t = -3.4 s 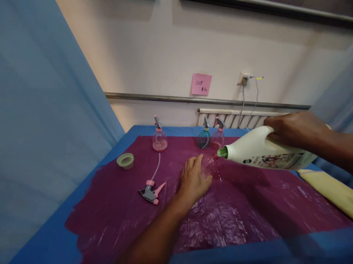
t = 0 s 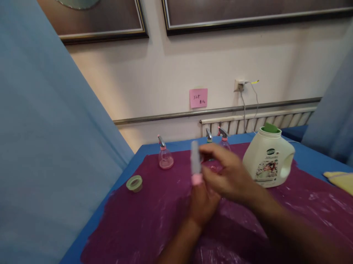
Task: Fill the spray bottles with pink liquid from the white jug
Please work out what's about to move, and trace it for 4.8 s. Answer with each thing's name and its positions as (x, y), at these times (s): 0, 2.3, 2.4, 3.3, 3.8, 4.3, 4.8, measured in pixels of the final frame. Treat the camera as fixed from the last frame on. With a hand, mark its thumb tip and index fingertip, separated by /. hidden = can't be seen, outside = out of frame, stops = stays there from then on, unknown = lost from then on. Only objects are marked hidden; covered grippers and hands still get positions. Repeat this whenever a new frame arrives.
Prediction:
grey and pink spray head with tube: (196, 163) (210, 166) (209, 166) (208, 165) (209, 164) stops
left hand: (213, 187)/(207, 176) (218, 188)/(209, 171) (218, 187)/(208, 170) (215, 188)/(207, 170) (212, 190)/(205, 171) (213, 189)/(204, 169) (214, 188)/(206, 168)
right hand: (197, 168)/(192, 157) (210, 170)/(208, 166) (210, 169)/(208, 167) (208, 171)/(211, 169) (213, 165)/(210, 154) (209, 170)/(208, 157) (206, 170)/(208, 168)

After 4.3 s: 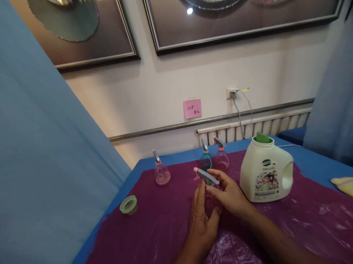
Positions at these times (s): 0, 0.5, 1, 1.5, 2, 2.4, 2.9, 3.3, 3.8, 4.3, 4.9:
right hand: (206, 188)/(206, 172) (204, 188)/(206, 184) (211, 186)/(203, 177) (209, 187)/(206, 182) (207, 189)/(207, 181) (208, 188)/(204, 179) (206, 189)/(205, 184) (207, 190)/(205, 183) (211, 188)/(204, 180) (208, 187)/(206, 182) (206, 189)/(209, 185)

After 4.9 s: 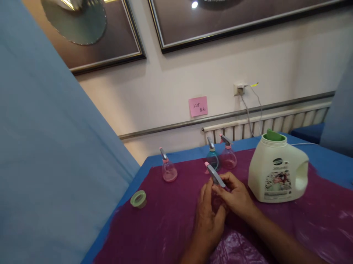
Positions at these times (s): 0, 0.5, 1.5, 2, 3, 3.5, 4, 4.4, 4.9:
clear pink spray bottle: (219, 200) (222, 203) (220, 201) (220, 200) (220, 199) (220, 201) (220, 202) (224, 202) (224, 205)
left hand: (222, 203)/(212, 180) (227, 208)/(214, 181) (226, 202)/(214, 178) (226, 204)/(214, 178) (225, 203)/(215, 179) (224, 204)/(214, 180) (226, 205)/(216, 181) (229, 211)/(215, 181) (212, 203)/(200, 176)
right hand: (213, 185)/(215, 182) (219, 188)/(215, 177) (216, 187)/(214, 178) (220, 185)/(214, 178) (216, 185)/(214, 181) (217, 187)/(214, 182) (216, 189)/(214, 182) (217, 190)/(215, 183) (218, 193)/(219, 186)

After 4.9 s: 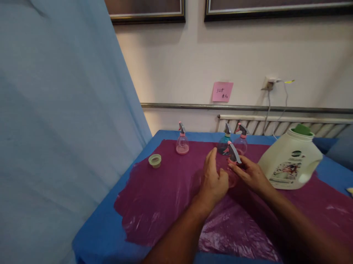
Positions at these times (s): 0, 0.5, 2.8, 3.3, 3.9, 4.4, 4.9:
clear pink spray bottle: (229, 176) (228, 173) (199, 144) stops
grey and pink spray head with tube: (233, 153) (233, 150) (200, 127) stops
teal spray bottle: (224, 143) (224, 143) (224, 143) (226, 141) (235, 161) (225, 168) (225, 168)
left hand: (221, 171)/(216, 149) (183, 149)/(179, 144) unknown
right hand: (229, 164)/(228, 161) (230, 163)/(229, 159) (223, 127)/(229, 118) (226, 132)/(227, 130) (234, 149)/(236, 145) (229, 161)/(230, 150) (230, 162)/(236, 143)

